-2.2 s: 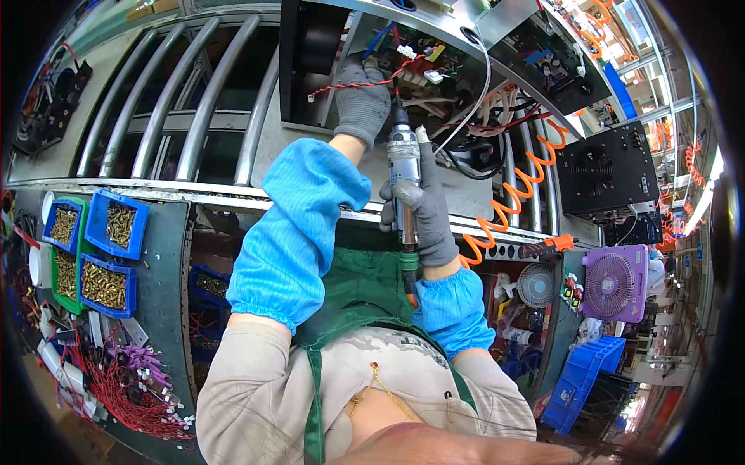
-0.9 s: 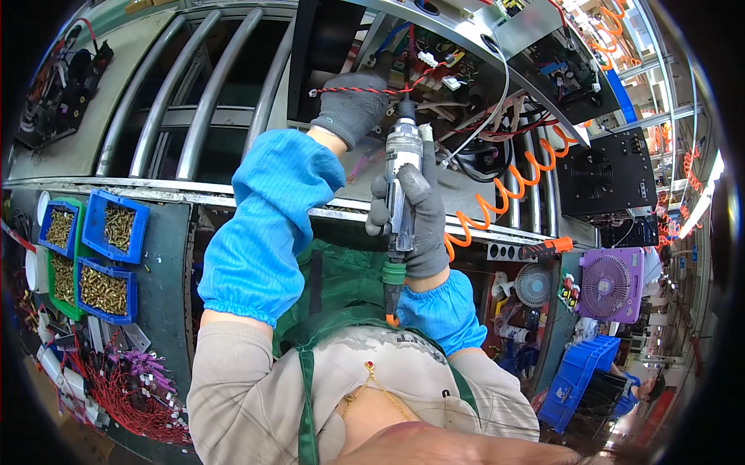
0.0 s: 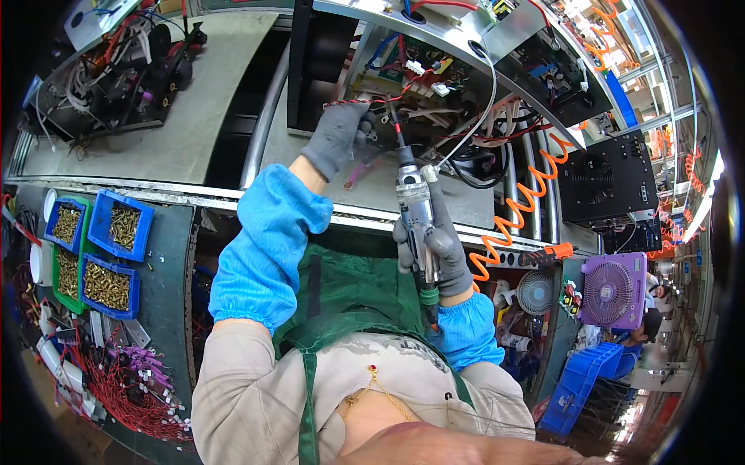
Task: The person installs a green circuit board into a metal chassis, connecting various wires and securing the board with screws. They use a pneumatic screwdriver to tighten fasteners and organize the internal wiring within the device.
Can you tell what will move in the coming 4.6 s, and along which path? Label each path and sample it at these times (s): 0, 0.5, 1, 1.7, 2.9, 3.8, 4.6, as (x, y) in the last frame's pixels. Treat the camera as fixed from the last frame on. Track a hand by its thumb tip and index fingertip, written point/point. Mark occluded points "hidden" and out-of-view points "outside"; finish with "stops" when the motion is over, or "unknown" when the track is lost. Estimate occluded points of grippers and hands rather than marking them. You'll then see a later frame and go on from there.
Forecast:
silver pneumatic screwdriver: (416, 209) (414, 216) (411, 212) (407, 214) (407, 194) (407, 179) (400, 174)
left hand: (368, 105)/(373, 114) (370, 97)/(373, 116) (385, 80)/(388, 101) (374, 101)/(382, 111) (405, 57)/(400, 53) (421, 87)/(414, 106) (365, 71)/(360, 76)
right hand: (429, 235)/(426, 175) (417, 252)/(422, 182) (425, 249)/(419, 180) (417, 252)/(421, 180) (407, 210)/(425, 155) (394, 196)/(432, 144) (404, 185)/(425, 141)

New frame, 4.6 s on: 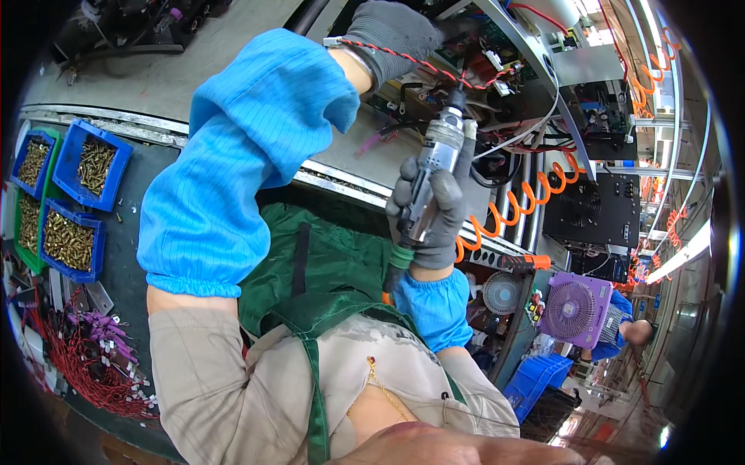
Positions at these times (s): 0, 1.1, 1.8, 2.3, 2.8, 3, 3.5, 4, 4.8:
silver pneumatic screwdriver: (436, 160) (453, 162) (404, 226) (409, 230) (410, 233) (409, 233) (409, 232) (417, 235) (426, 188)
left hand: (416, 41)/(408, 44) (432, 46)/(410, 45) (380, 109)/(380, 126) (390, 106)/(395, 122) (411, 113)/(406, 124) (412, 111)/(415, 120) (405, 108)/(410, 109) (408, 103)/(412, 96) (398, 96)/(397, 93)
right hand: (446, 175)/(466, 133) (485, 171)/(455, 140) (422, 261)/(398, 205) (415, 264)/(409, 205) (416, 265)/(408, 208) (419, 265)/(406, 207) (412, 265)/(409, 207) (425, 266)/(411, 209) (438, 215)/(419, 168)

